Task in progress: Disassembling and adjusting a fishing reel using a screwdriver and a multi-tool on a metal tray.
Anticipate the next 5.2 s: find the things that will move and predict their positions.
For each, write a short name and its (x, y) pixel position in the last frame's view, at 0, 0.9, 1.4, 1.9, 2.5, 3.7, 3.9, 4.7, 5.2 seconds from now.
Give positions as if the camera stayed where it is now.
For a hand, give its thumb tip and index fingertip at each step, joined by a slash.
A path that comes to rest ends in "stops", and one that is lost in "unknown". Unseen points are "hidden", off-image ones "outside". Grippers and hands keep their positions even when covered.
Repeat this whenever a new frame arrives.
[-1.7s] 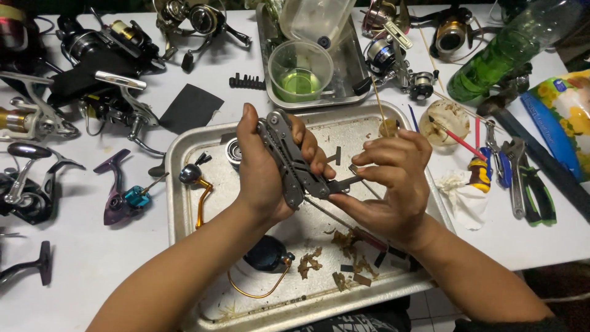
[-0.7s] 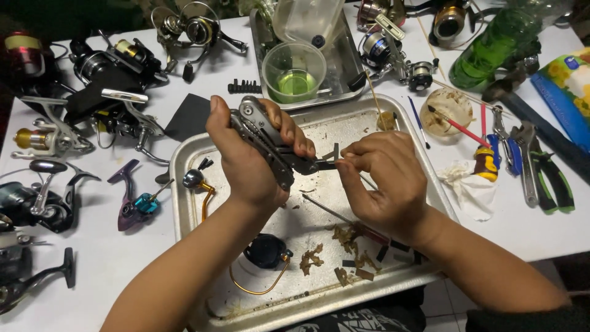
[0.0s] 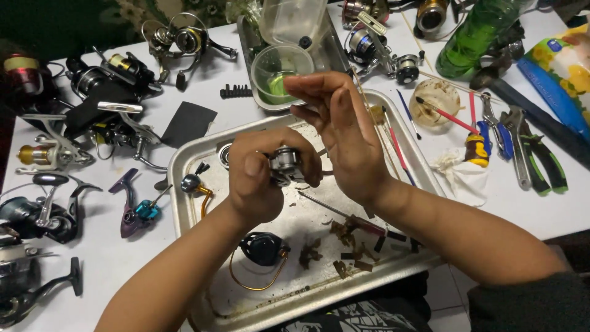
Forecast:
silver folding multi-tool: (286, 166) (263, 112) (315, 134) (371, 131) (360, 159) (358, 170) (360, 167) (378, 145) (381, 145)
metal screwdriver bit with socket adapter: hidden (268, 201) (268, 201) (268, 201) (277, 202) (303, 173) (305, 170) (331, 129) (332, 130)
left hand: (258, 153)/(311, 175) (217, 94)/(261, 62) (245, 78)/(282, 50) (117, 172)/(123, 158) (261, 199)/(265, 202) (296, 177)/(294, 170) (298, 173)/(298, 168) (146, 229)/(125, 203) (161, 218)/(141, 203)
right hand: (344, 96)/(302, 87) (305, 116)/(311, 58) (327, 138)/(330, 103) (378, 141)/(362, 112) (349, 176)/(349, 131) (349, 189)/(340, 146) (349, 189)/(344, 143) (365, 163)/(375, 117) (367, 163)/(378, 116)

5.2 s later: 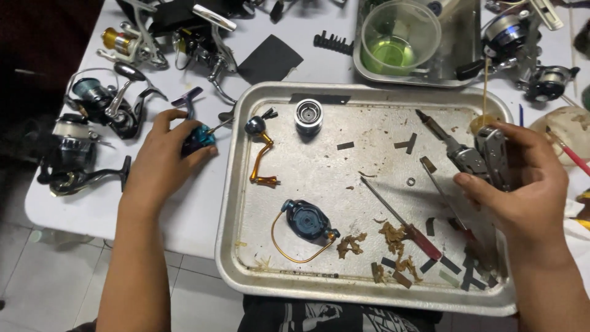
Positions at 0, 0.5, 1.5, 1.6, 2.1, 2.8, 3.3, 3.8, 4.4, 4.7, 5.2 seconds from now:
silver folding multi-tool: (484, 164) (491, 162) (472, 196) (463, 195) (456, 200) (450, 207) (448, 210) (452, 213) (452, 218) (444, 211) (449, 193)
metal screwdriver bit with socket adapter: (431, 125) (438, 122) (373, 166) (367, 166) (366, 169) (370, 182) (374, 186) (370, 184) (366, 180) (367, 178) (381, 167)
teal and purple reel body: (197, 137) (279, 109) (314, 150) (314, 151) (314, 156) (323, 167) (317, 167) (317, 165) (315, 163) (316, 164) (338, 151)
left hand: (214, 150)/(199, 127) (290, 132)/(300, 97) (344, 174)/(338, 143) (344, 174)/(338, 143) (344, 173)/(336, 149) (348, 173)/(336, 152) (346, 172)/(335, 150) (346, 181)/(336, 152) (344, 178)/(336, 153) (346, 176)/(336, 153) (361, 164)/(345, 139)
right hand: (457, 177)/(496, 128) (463, 175)/(505, 125) (446, 210)/(474, 162) (441, 211)/(464, 161) (430, 208)/(460, 170) (428, 227)/(449, 161) (432, 232)/(425, 178) (432, 235)/(452, 167) (429, 226)/(456, 186) (428, 223)/(452, 200) (440, 207)/(465, 185)

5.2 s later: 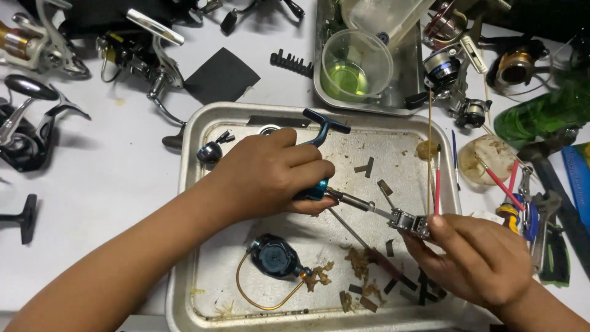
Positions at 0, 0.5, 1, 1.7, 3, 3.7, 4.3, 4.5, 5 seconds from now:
silver folding multi-tool: (417, 225) (412, 215) (419, 218) (417, 220) (411, 215) (416, 221) (415, 224) (408, 221) (408, 216)
teal and purple reel body: (312, 188) (321, 176) (313, 174) stops
left hand: (334, 199)/(318, 174) (342, 186)/(326, 160) (338, 189)/(328, 161) (337, 186)/(329, 163) (334, 184)/(321, 160) (337, 194)/(327, 160) (335, 187)/(326, 163) (335, 189)/(325, 164) (333, 187)/(320, 161)
right hand: (407, 237)/(433, 221) (402, 234)/(394, 191) (399, 236)/(420, 181) (397, 234)/(427, 206) (395, 231)/(394, 184) (398, 240)/(407, 184) (396, 235)/(424, 197) (395, 235)/(419, 207) (390, 233)/(396, 182)

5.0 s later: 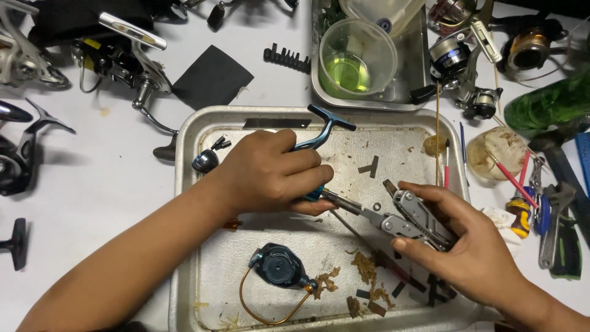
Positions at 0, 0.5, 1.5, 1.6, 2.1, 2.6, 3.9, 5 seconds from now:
silver folding multi-tool: (415, 224) (423, 222) (409, 223) (407, 221) (423, 222) (417, 216) (426, 218) (416, 208)
metal screwdriver bit with socket adapter: (343, 202) (347, 199) (345, 197) (346, 198) (343, 198) (342, 198) (343, 194) (339, 190)
teal and purple reel body: (310, 191) (307, 182) (306, 186) (307, 187) (306, 187) (305, 186) (303, 176) (303, 178)
left hand: (335, 201)/(320, 173) (338, 199)/(325, 169) (339, 203)/(321, 175) (337, 202)/(322, 174) (334, 199)/(320, 170) (335, 199)/(322, 169) (333, 198)/(322, 160) (334, 194)/(320, 160)
right hand: (397, 242)/(401, 187) (404, 241)/(405, 186) (405, 239)/(421, 218) (399, 234)/(422, 213) (397, 241)/(422, 183) (397, 234)/(397, 180) (402, 232)/(421, 189) (394, 230)/(406, 170)

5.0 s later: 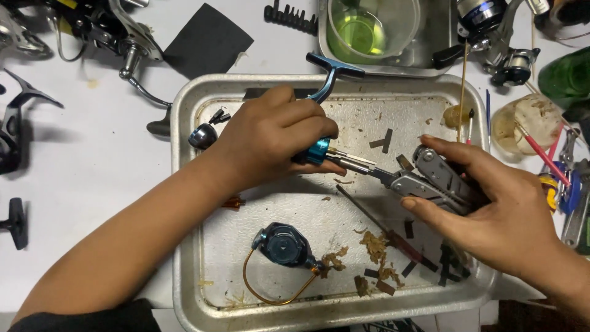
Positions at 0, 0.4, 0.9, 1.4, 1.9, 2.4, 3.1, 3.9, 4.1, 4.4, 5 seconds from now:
silver folding multi-tool: (437, 184) (429, 180) (425, 180) (439, 195) (412, 193) (438, 196) (431, 180) outside outside (479, 82) (243, 10)
metal screwdriver bit with socket adapter: (350, 165) (349, 167) (350, 163) (355, 166) (354, 169) (353, 173) (353, 164) (380, 95) (389, 73) (404, 36) (176, 3)
teal and purple reel body: (312, 151) (313, 154) (315, 146) (314, 146) (314, 149) (315, 157) (317, 149) (214, 65) (160, 51) (91, 98) (92, 163)
left hand: (346, 169)/(330, 131) (346, 171)/(332, 133) (347, 169)/(331, 128) (346, 175)/(334, 131) (344, 174)/(333, 135) (345, 175)/(333, 140) (349, 169)/(335, 129) (229, 71)/(228, 47) (171, 57)/(181, 25) (33, 81)/(95, 66) (68, 173)/(120, 143)
right hand: (410, 208)/(427, 142) (410, 200)/(411, 147) (410, 202)/(405, 152) (412, 211)/(442, 155) (419, 216)/(428, 191) (411, 216)/(435, 154) (414, 203)/(417, 144) (574, 233)/outside (586, 227)/outside (460, 120)/(494, 56) (243, 36)/(262, 7)

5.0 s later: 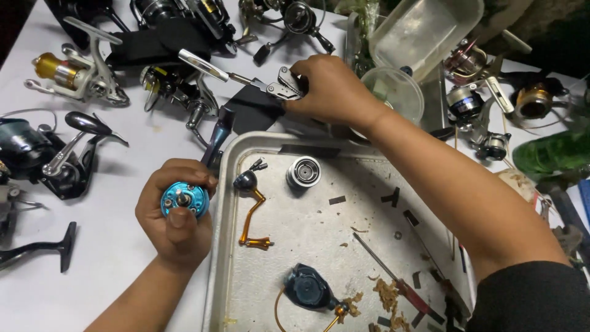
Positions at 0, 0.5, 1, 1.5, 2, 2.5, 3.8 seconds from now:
silver folding multi-tool: (288, 88) (277, 100) (288, 106) stops
metal screwdriver bit with socket adapter: (238, 78) (234, 95) stops
teal and purple reel body: (186, 198) (191, 194) (245, 213) (395, 195) (370, 200) (373, 210) (374, 213)
left hand: (179, 205)/(201, 184) (189, 202)/(209, 182) (257, 231)/(262, 199) (403, 222)/(420, 181) (360, 210)/(401, 184) (366, 217)/(405, 194) (361, 219)/(401, 196)
right hand: (287, 106)/(304, 87) (278, 121)/(294, 104) (426, 202)/(428, 172) (471, 208)/(478, 192) (445, 222)/(447, 207) (391, 215)/(396, 212) (394, 217)/(394, 216)

